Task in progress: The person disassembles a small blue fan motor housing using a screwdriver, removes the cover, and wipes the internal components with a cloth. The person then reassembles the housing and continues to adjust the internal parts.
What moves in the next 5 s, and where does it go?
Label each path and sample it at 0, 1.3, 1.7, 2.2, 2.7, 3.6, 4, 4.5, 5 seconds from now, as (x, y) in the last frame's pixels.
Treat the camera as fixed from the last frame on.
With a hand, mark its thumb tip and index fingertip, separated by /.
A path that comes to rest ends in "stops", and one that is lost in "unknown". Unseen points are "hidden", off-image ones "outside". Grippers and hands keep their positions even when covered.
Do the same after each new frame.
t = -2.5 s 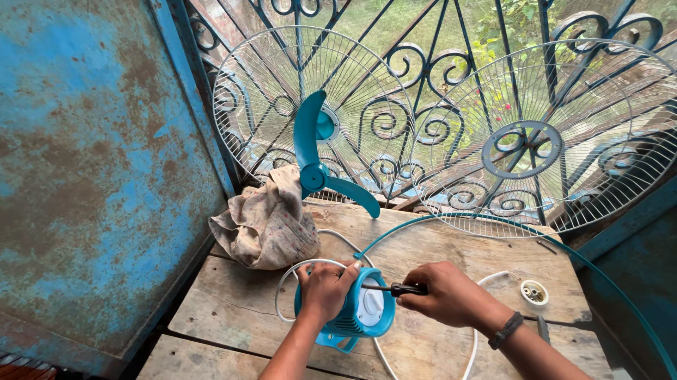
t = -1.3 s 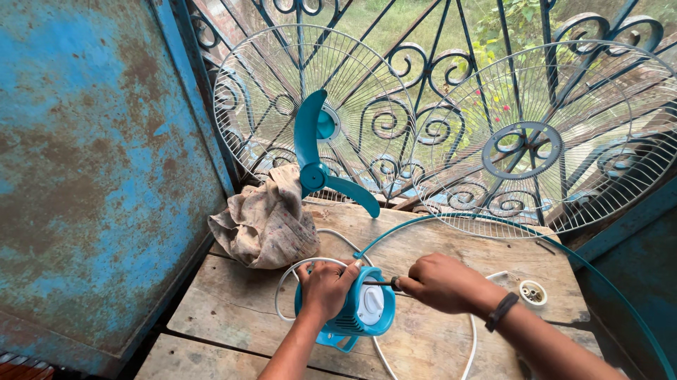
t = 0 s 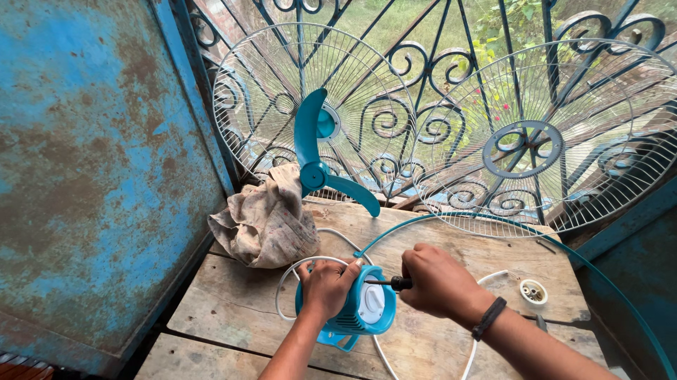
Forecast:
black-handled screwdriver: (398, 283) (392, 284) (399, 284) (400, 284) (402, 292) (413, 353) stops
right hand: (403, 289)/(411, 279) (396, 287)/(423, 287) (404, 300)/(413, 278) (405, 297)/(414, 278) (400, 304)/(419, 292) (386, 299)/(391, 298) (368, 284)/(367, 283) stops

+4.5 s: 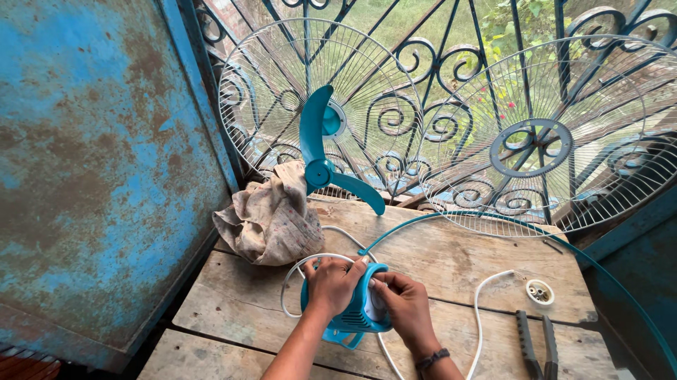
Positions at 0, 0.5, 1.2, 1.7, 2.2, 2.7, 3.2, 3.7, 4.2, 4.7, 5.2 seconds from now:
round white cover with switch knob: (374, 303) (372, 303) (374, 302) (379, 299) (377, 297) (378, 293) (385, 287) (390, 284) (388, 284) (386, 285) (377, 300)
left hand: (363, 262)/(362, 267) (363, 262)/(363, 264) (363, 261)/(363, 265) (365, 261)/(364, 265) (365, 261)/(363, 267) (360, 259)/(358, 267) (357, 256)/(353, 268) (358, 254)/(350, 275) (360, 253)/(350, 275) (363, 254)/(353, 275) (362, 266)/(361, 270)
right hand: (374, 282)/(370, 280) (374, 284)/(371, 278) (374, 282)/(371, 277) (387, 281)/(385, 279) (421, 272)/(415, 279) (535, 291)/(527, 280) (551, 293)/(543, 286) (534, 292)/(528, 288) (529, 289)/(520, 285) (516, 268)/(512, 261) (387, 303)/(398, 288)

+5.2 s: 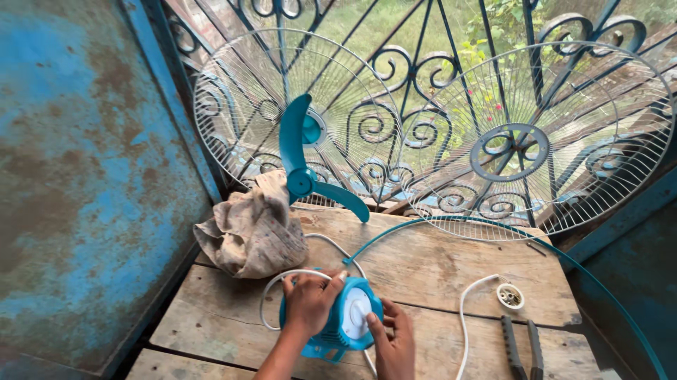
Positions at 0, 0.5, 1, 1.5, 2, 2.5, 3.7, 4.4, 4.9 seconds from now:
blue fan motor housing: (332, 315) (327, 320) (329, 320) (334, 318) (336, 317) (334, 316) (332, 328) (335, 325) (331, 322)
round white cover with switch knob: (357, 313) (343, 324) (384, 313) (434, 332) (418, 336) (389, 353) stops
left hand: (343, 278)/(344, 281) (341, 283)/(344, 282) (334, 276)/(348, 282) (334, 273)/(351, 279) (355, 296)/(347, 278) (346, 301)/(344, 272) (320, 315)/(328, 286) (331, 306)/(333, 286) (306, 327)/(295, 302)
right hand: (370, 314)/(382, 298) (366, 321)/(369, 316) (404, 303)/(393, 300) (446, 332)/(427, 317) (427, 343)/(412, 335) (373, 334)/(358, 330) (337, 369)/(365, 316) (385, 349)/(393, 332) (374, 295)/(357, 317)

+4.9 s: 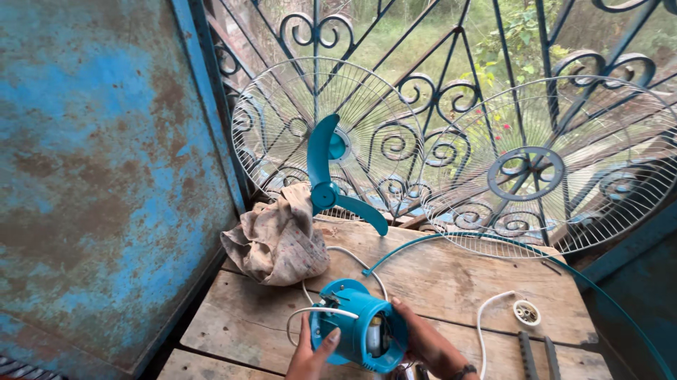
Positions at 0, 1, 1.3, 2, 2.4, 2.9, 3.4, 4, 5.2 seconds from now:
blue fan motor housing: (357, 326) (365, 281) (360, 258) (342, 323) (341, 324) (343, 328) (343, 328) (346, 334) (349, 331)
round white cover with switch knob: (408, 372) (367, 337) hidden hidden hidden hidden hidden hidden hidden
left hand: (331, 330)/(318, 307) (326, 255)/(331, 246) (338, 242)/(326, 220) (309, 302)/(312, 289) (306, 302)/(311, 297) (299, 301)/(309, 295) (274, 366)/(274, 364) (349, 286)/(350, 279) (359, 280)/(365, 295)
right hand: (397, 302)/(380, 323) (383, 290)/(386, 247) (377, 293)/(387, 231) (375, 310)/(356, 311) (370, 305)/(356, 306) (368, 363)/(380, 318) (389, 325)/(388, 310) (378, 325)/(382, 321) (380, 321)/(381, 314)

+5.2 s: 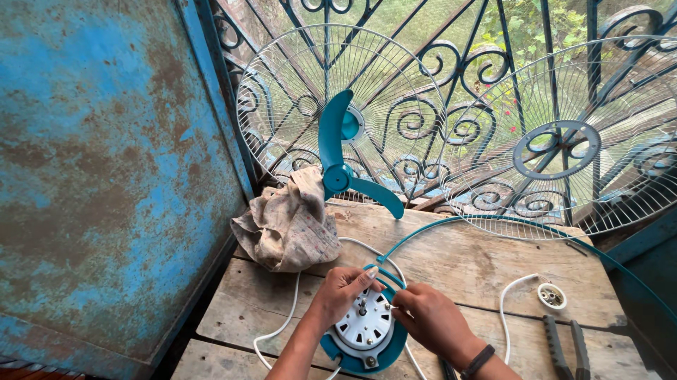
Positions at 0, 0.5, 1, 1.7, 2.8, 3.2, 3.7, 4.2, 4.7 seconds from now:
left hand: (373, 272)/(380, 287) (374, 274)/(378, 290) (373, 272)/(378, 288) (371, 270)/(378, 288) (370, 268)/(376, 288) (369, 266)/(376, 287) (347, 256)/(375, 286) (341, 254)/(375, 286) (340, 257)/(371, 283)
right hand: (396, 314)/(397, 307) (398, 315)/(393, 302) (399, 316)/(393, 296) (401, 317)/(392, 294) (397, 315)/(392, 292) (397, 316)/(391, 295) (394, 313)/(392, 295) (393, 316)/(390, 303) (392, 314)/(391, 304)

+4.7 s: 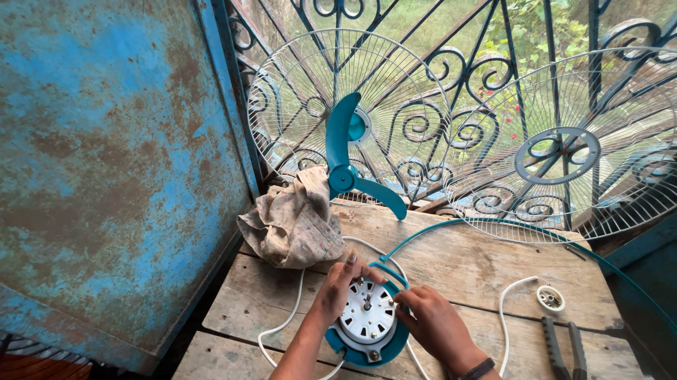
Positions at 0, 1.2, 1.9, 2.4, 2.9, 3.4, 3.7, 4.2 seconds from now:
left hand: (350, 253)/(379, 280) (328, 288)/(332, 302) (342, 289)/(343, 284) (349, 294)/(348, 285) stops

